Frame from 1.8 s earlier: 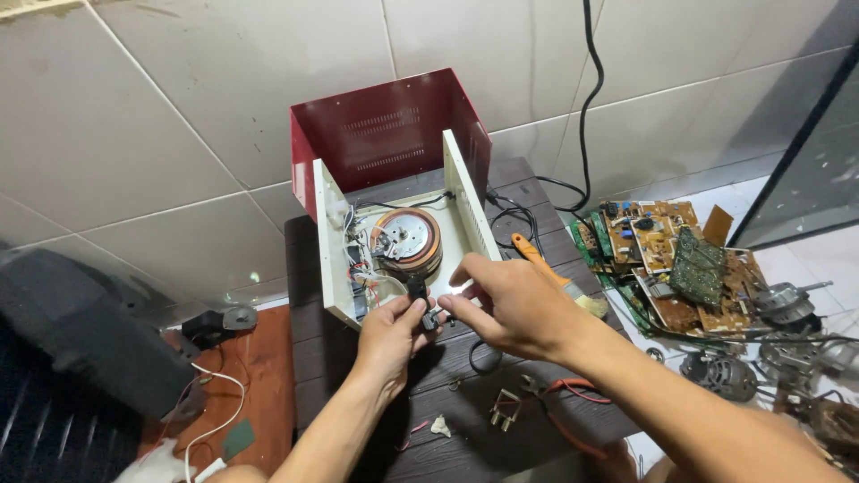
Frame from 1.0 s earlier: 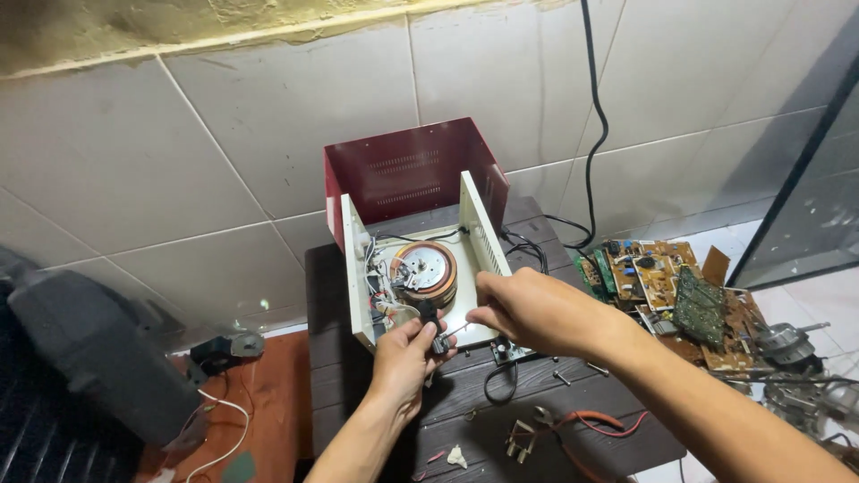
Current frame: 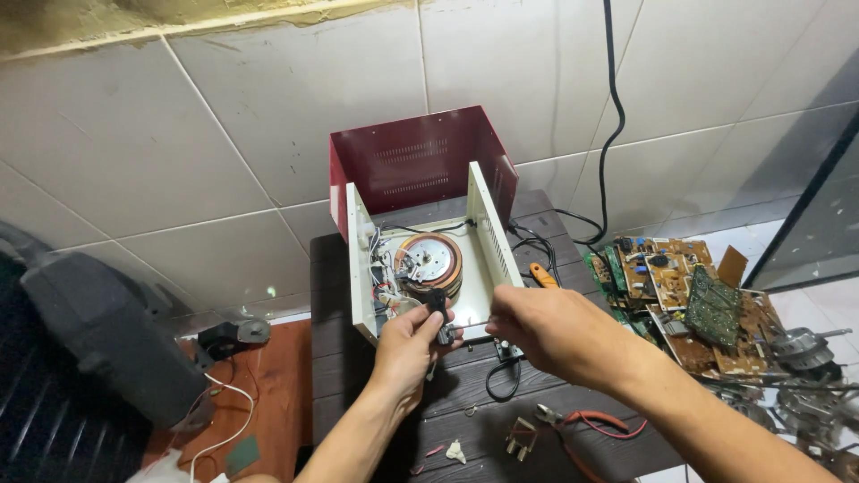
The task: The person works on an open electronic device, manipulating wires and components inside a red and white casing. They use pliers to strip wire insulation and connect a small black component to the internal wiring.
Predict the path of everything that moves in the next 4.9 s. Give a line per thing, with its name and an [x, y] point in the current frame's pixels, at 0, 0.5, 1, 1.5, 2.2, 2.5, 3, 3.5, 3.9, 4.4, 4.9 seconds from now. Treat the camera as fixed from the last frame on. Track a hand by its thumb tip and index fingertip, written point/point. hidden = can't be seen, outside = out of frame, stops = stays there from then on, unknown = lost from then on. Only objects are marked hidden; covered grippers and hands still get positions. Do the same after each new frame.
red-handled screwdriver: [491, 322] [492, 320] [489, 323] [500, 318] [523, 337] [510, 386] [519, 341] [517, 342] [517, 336] [515, 338] [516, 344]
left hand: [441, 312]/[452, 302] [441, 312]/[451, 302] [443, 314]/[455, 309] [444, 314]/[455, 308] [438, 312]/[450, 304] [443, 314]/[455, 309] [445, 323]/[453, 316] [446, 323]/[449, 315] stops
right hand: [490, 326]/[509, 319] [495, 328]/[501, 324] [494, 332]/[484, 316] [496, 339]/[485, 309] [533, 351]/[515, 349] [520, 399]/[509, 381] [513, 351]/[515, 347] [507, 351]/[505, 346] [502, 343]/[494, 322] [501, 340]/[500, 340] [506, 350]/[497, 342]

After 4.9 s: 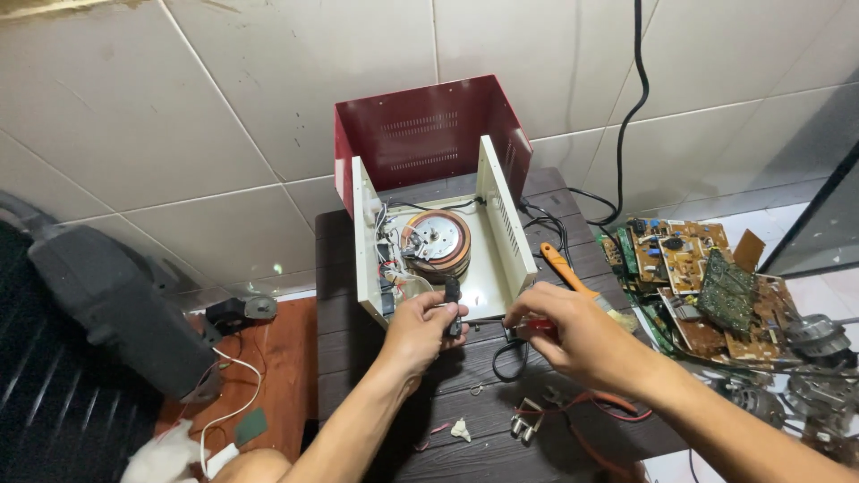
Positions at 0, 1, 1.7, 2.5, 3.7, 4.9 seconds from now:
small black plastic component: [454, 305] [456, 307] [456, 307] [468, 314] [449, 328] [466, 346]
red-handled screwdriver: [526, 325] [514, 320] [526, 342] hidden hidden [542, 364]
white sleeved wire: [417, 279] [417, 279] [417, 279] [417, 279] [423, 285] [431, 290]
left hand: [454, 304]/[454, 297] [456, 306]/[456, 299] [458, 307]/[456, 297] [465, 314]/[471, 302] [453, 322]/[442, 310] [453, 343]/[464, 330]
right hand: [516, 330]/[506, 322] [511, 322]/[500, 318] [519, 349]/[512, 345] [487, 328]/[484, 317] [460, 304]/[462, 314] [457, 301]/[452, 300]

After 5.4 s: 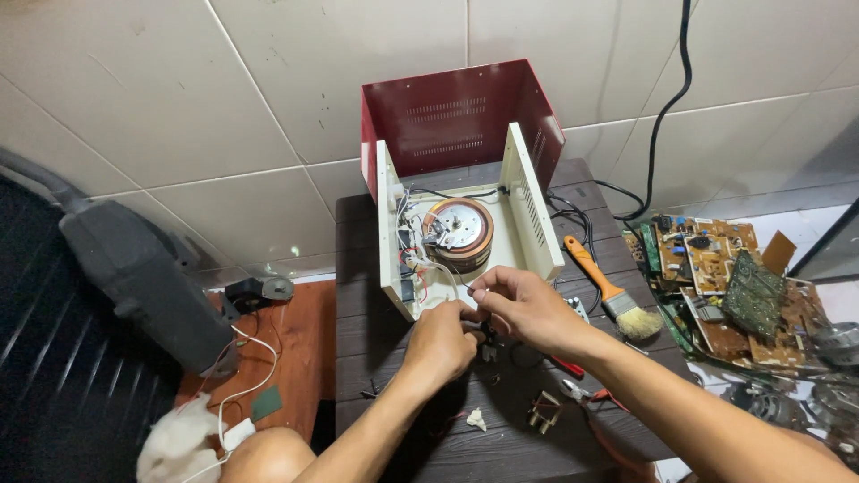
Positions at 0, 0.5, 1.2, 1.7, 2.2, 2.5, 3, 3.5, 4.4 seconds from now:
left hand: [470, 333]/[476, 321] [464, 353]/[431, 339] [467, 336]/[452, 258] [475, 339]/[457, 287] [473, 307]/[481, 310] [461, 296]/[473, 305] [449, 306]/[455, 304] [461, 311]/[449, 297] [475, 317]/[453, 311]
right hand: [476, 296]/[471, 297] [477, 279]/[483, 274] [479, 279]/[461, 255] [480, 277]/[476, 269] [455, 263]/[448, 258] [431, 238]/[438, 235] [417, 210]/[414, 212] [424, 188]/[427, 188] [409, 190]/[411, 194]

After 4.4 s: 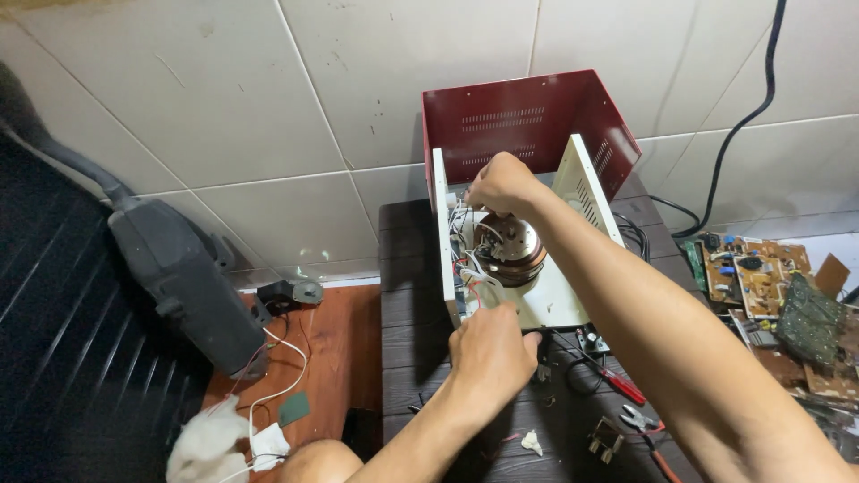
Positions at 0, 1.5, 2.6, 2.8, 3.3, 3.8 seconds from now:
thin black wire with ring terminal: hidden [518, 288] [558, 266] [565, 268] [575, 282] [561, 289]
white sleeved wire: [499, 288] [519, 341] [519, 341] [519, 341] [519, 341] hidden
left hand: [535, 335]/[510, 328] [515, 303]/[516, 294] [536, 267]/[538, 263] [544, 271]/[547, 267] [563, 284]/[566, 281] [549, 295]/[553, 289]
right hand: [466, 200]/[467, 205] [557, 210]/[563, 207] [575, 283]/[571, 266] [581, 280]/[577, 266] [587, 289]/[582, 282] [569, 301]/[566, 277]

